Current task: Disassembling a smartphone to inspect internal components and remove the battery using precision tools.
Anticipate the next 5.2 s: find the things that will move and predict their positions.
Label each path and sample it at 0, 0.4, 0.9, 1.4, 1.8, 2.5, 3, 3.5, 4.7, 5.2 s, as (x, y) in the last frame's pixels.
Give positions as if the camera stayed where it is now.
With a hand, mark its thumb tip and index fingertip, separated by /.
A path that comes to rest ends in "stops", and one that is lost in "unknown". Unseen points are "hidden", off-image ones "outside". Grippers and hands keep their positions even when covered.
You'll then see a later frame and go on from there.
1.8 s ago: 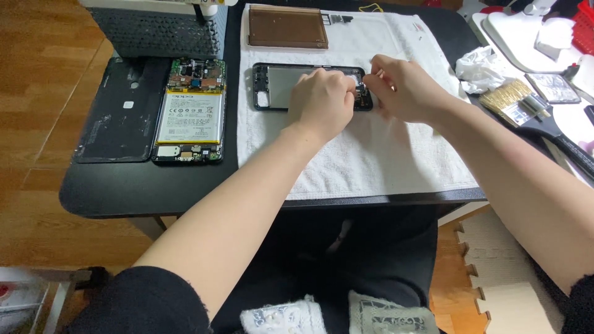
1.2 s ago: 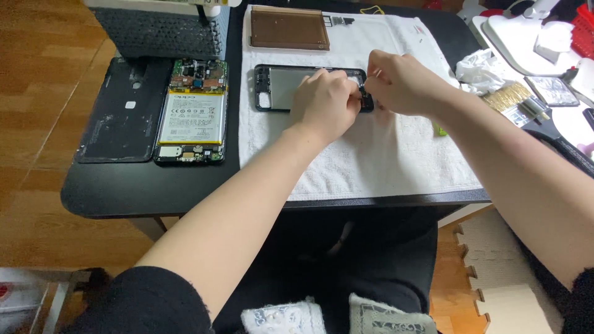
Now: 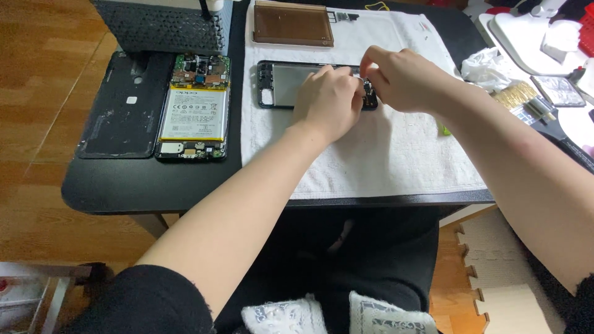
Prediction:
thin metal precision tool: hidden hidden hidden hidden (369, 82) (374, 88) (376, 88) (388, 87) (404, 96) (404, 95)
left hand: (355, 94)/(354, 104) (354, 94)/(355, 103) (355, 93)/(355, 104) (353, 93)/(360, 97) (354, 92)/(358, 83) (356, 92)/(363, 91) (353, 90)/(367, 93) (349, 90)/(367, 96) (363, 105)/(364, 93) (273, 16)/(280, 23)
right hand: (373, 72)/(365, 76) (369, 73)/(362, 73) (375, 84)/(366, 69) (377, 78)/(370, 67) (366, 67)/(367, 64) (377, 68)/(369, 72) (383, 78)/(371, 69) (398, 89)/(385, 66) (406, 100)/(401, 84) (405, 98)/(400, 84)

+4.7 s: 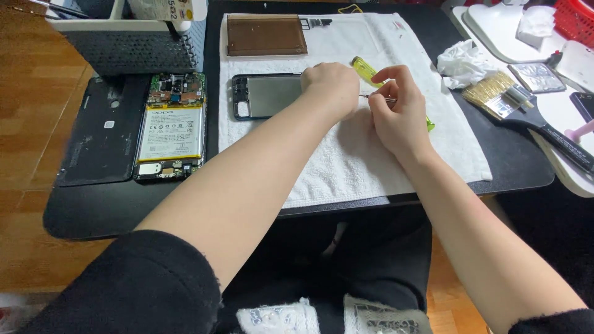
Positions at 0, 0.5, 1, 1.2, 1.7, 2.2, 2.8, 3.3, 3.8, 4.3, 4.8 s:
thin metal precision tool: (379, 96) (379, 96) (380, 98) (380, 99) (359, 96) (340, 94) hidden hidden hidden (325, 92) hidden
left hand: (343, 108)/(344, 96) (246, 29)/(253, 35) (213, 46)/(230, 33) (215, 45)/(233, 35) (234, 30)/(240, 37) (318, 90)/(316, 81) (312, 93)/(318, 92) (311, 93)/(319, 96) (311, 93)/(315, 96) (312, 91)/(321, 92) (313, 90)/(319, 91)
right hand: (381, 101)/(375, 85) (380, 99)/(373, 86) (379, 99)/(372, 88) (379, 98)/(373, 88) (379, 95)/(362, 100) (337, 101)/(333, 97) (320, 100)/(336, 101) (326, 98)/(337, 91) (325, 96)/(338, 94) (326, 100)/(337, 102) (345, 102)/(334, 99)

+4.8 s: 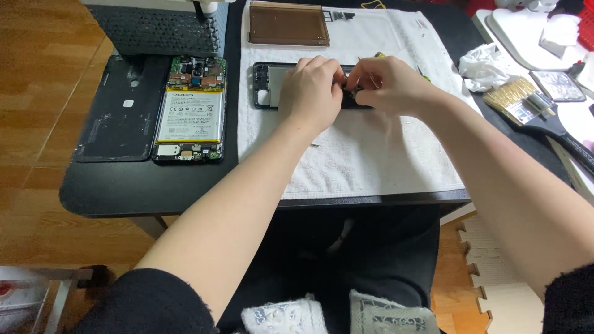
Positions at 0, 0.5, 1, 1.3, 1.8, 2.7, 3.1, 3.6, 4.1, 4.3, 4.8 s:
left hand: (332, 84)/(338, 85) (334, 85)/(338, 83) (334, 86)/(338, 85) (351, 96)/(341, 88) (351, 96)/(340, 89) (357, 94)/(345, 89) (357, 97)/(348, 77) (354, 93)/(356, 90) (357, 101)/(367, 94) (360, 98)/(359, 85) (338, 66)/(337, 82)
right hand: (364, 98)/(353, 94) (362, 87)/(351, 93) (352, 78)/(358, 91) (350, 74)/(367, 86) (362, 76)/(353, 93) (360, 74)/(355, 92) (359, 72)/(370, 81) (374, 70)/(371, 83) (378, 68)/(372, 82) (375, 62)/(376, 77) (361, 71)/(358, 78)

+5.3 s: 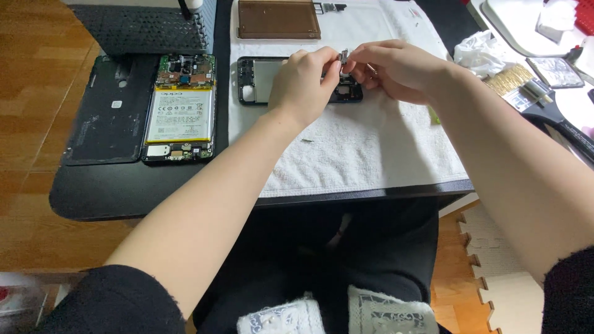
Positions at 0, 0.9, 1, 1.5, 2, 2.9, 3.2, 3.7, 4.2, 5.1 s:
small metallic phone component: (343, 59) (347, 64) (348, 64) (345, 73) (345, 75) (344, 74) (342, 74) hidden hidden (343, 67)
left hand: (335, 63)/(335, 67) (347, 72)/(337, 77) (342, 71)/(338, 79) (332, 68)/(331, 86) (332, 67)/(333, 87) (333, 65)/(332, 81) (333, 65)/(333, 78) (335, 66)/(335, 78) (336, 65)/(334, 78) (333, 71)/(330, 85)
right hand: (353, 58)/(348, 75) (352, 68)/(353, 78) (352, 70)/(355, 74) (343, 84)/(332, 68) (341, 79)/(340, 82) (346, 77)/(349, 89) (343, 76)/(348, 92) (350, 77)/(351, 90) (353, 74)/(349, 83) (345, 78)/(348, 65)

